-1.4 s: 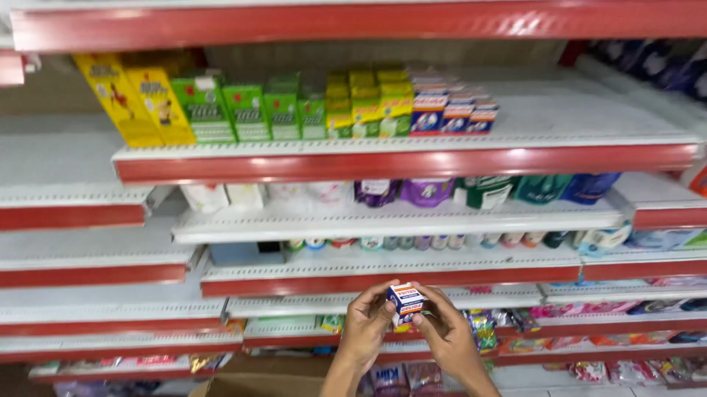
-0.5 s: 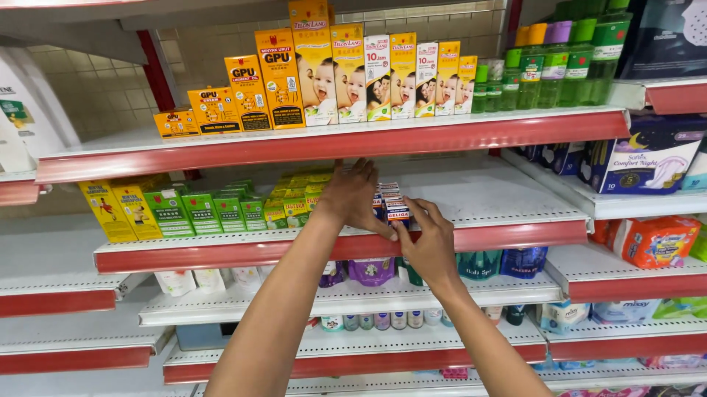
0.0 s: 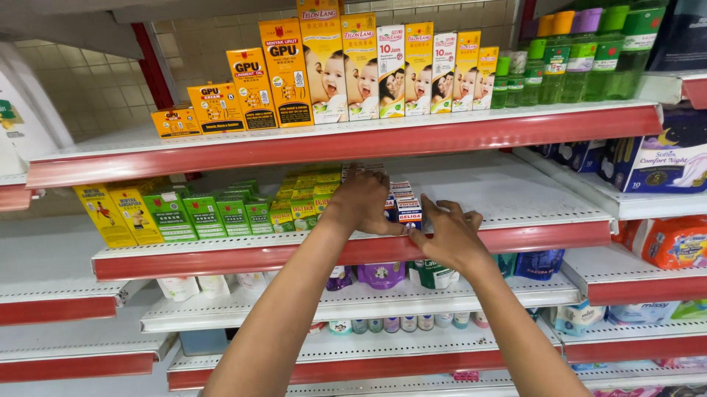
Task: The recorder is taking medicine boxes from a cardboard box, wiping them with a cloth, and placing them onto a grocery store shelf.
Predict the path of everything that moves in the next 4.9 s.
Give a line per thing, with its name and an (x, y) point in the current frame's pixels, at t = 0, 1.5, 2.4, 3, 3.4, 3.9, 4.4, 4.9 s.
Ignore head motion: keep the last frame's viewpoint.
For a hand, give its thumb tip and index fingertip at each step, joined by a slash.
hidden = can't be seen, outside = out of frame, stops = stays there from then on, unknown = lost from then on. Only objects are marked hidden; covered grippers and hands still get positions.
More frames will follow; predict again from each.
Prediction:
small blue Geliga balm box: (410, 216) (408, 211) hidden hidden hidden hidden (421, 202) (421, 202)
left hand: (401, 238)/(378, 181) (393, 223)/(384, 182) outside outside outside outside outside outside
right hand: (411, 234)/(426, 198) (409, 222)/(421, 197) outside outside outside outside outside outside

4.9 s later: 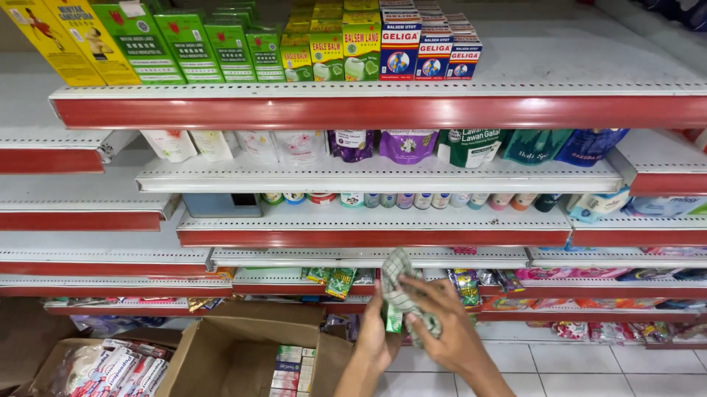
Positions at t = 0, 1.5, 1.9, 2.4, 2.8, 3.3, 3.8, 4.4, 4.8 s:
green checked cloth: (405, 289) (360, 320) (297, 378) (301, 384) (314, 380) hidden hidden hidden hidden
slim white and green medicine box: (393, 314) (309, 282) (240, 333) (273, 326) (316, 298) (504, 152) (512, 36) (499, 36) (503, 33)
left hand: (375, 283)/(405, 281) (304, 272)/(287, 260) (236, 327)/(222, 318) (269, 314)/(265, 300) (304, 290)/(308, 272) (476, 174)/(473, 132) (473, 74)/(483, 10) (472, 70)/(477, 26) (471, 82)/(484, 10)
right hand: (409, 318)/(403, 294) (364, 319)/(370, 303) (297, 387)/(303, 350) (311, 395)/(307, 367) (343, 337)/(345, 325) (498, 177)/(516, 139) (512, 61)/(518, 34) (498, 66)/(507, 40) (522, 51)/(543, 8)

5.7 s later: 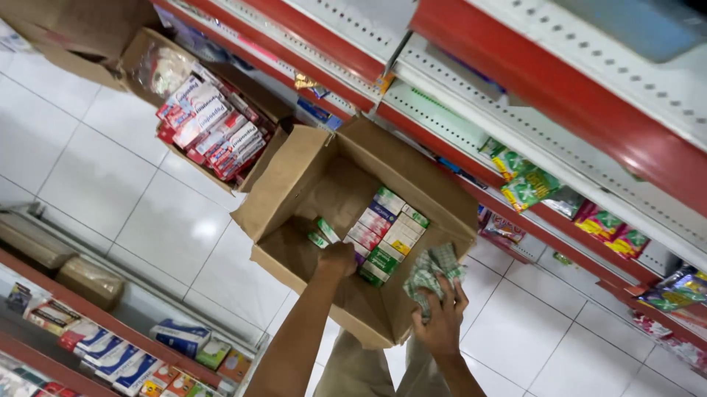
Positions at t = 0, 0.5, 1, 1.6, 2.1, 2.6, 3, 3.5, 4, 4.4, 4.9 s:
green checked cloth: (432, 277) (435, 259) (426, 264) outside outside outside outside outside outside (476, 282) (448, 293)
slim white and green medicine box: (327, 229) (352, 222) (385, 213) hidden hidden hidden hidden outside (640, 326) (411, 277) (407, 271)
left hand: (351, 262)/(347, 253) (340, 221)/(328, 210) (376, 204)/(374, 196) (692, 322)/outside outside outside outside outside (590, 282)/(636, 272) (429, 252)/(420, 237) (420, 254)/(414, 235)
right hand: (417, 308)/(418, 290) (417, 282)/(422, 273) (423, 288)/(427, 265) outside outside outside outside outside outside (491, 310)/(508, 259) (449, 296)/(458, 268)

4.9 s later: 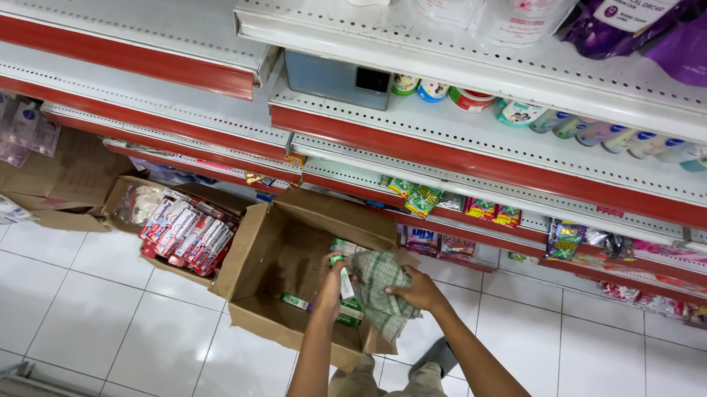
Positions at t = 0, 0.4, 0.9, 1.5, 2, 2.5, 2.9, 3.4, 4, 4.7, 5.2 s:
green checked cloth: (383, 289) (374, 284) (387, 287) (425, 320) hidden hidden hidden hidden hidden hidden hidden
slim white and green medicine box: (341, 277) (345, 280) (365, 297) (447, 235) outside outside outside outside outside outside outside
left hand: (347, 262)/(342, 252) (362, 283)/(350, 261) (378, 311)/(372, 284) (431, 232)/(430, 208) (705, 255)/outside outside outside outside outside outside outside
right hand: (384, 290)/(390, 271) (384, 291)/(379, 283) (408, 298)/(418, 273) (465, 276)/(473, 232) outside outside outside outside outside outside outside

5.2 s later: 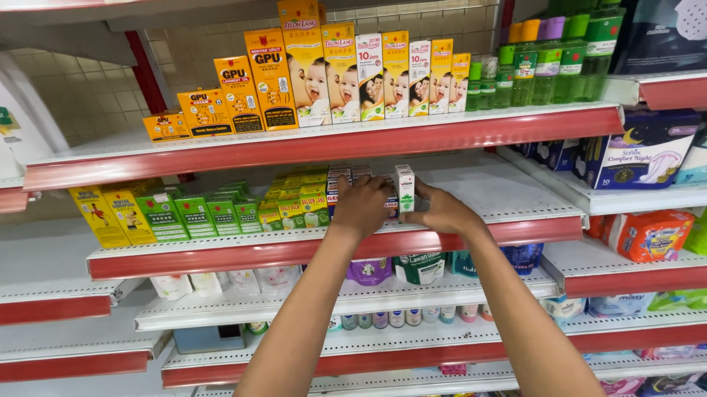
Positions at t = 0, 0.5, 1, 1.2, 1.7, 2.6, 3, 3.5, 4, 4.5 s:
left hand: (389, 214)/(389, 196) (374, 196)/(386, 172) (388, 220)/(385, 193) (387, 219)/(384, 190) (389, 219)/(388, 188) (389, 218)/(387, 193) (387, 219)/(390, 188) (386, 220)/(387, 191) (382, 224)/(385, 192) (356, 273)/(354, 236)
right hand: (403, 221)/(412, 183) (411, 203)/(409, 184) (403, 204)/(400, 192) (409, 204)/(405, 190) (406, 205)/(402, 180) (409, 213)/(405, 199) (407, 212)/(407, 202) (408, 212)/(405, 208) (408, 212)/(404, 206) (422, 265)/(422, 262)

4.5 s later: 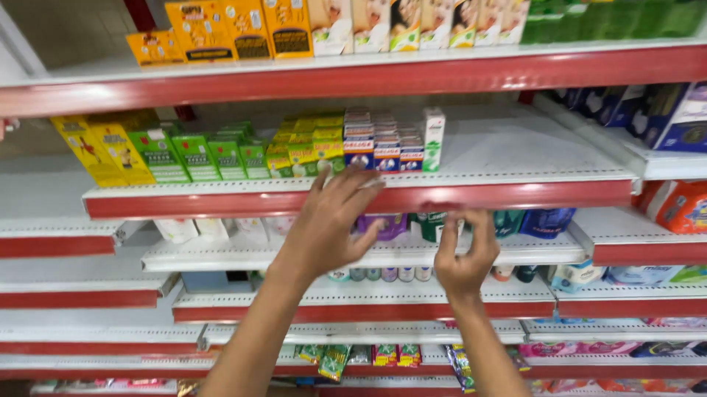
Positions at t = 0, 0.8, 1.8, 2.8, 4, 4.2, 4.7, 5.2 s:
green checked cloth: hidden outside outside outside outside (336, 389) outside outside
slim white and green medicine box: hidden outside outside (344, 388) outside outside outside outside
left hand: (379, 225)/(380, 184) outside outside (306, 391)/(364, 387) outside/(326, 388) outside/(319, 391) outside outside
right hand: (450, 220)/(452, 217) outside outside outside outside outside/(319, 380) outside/(308, 391) outside

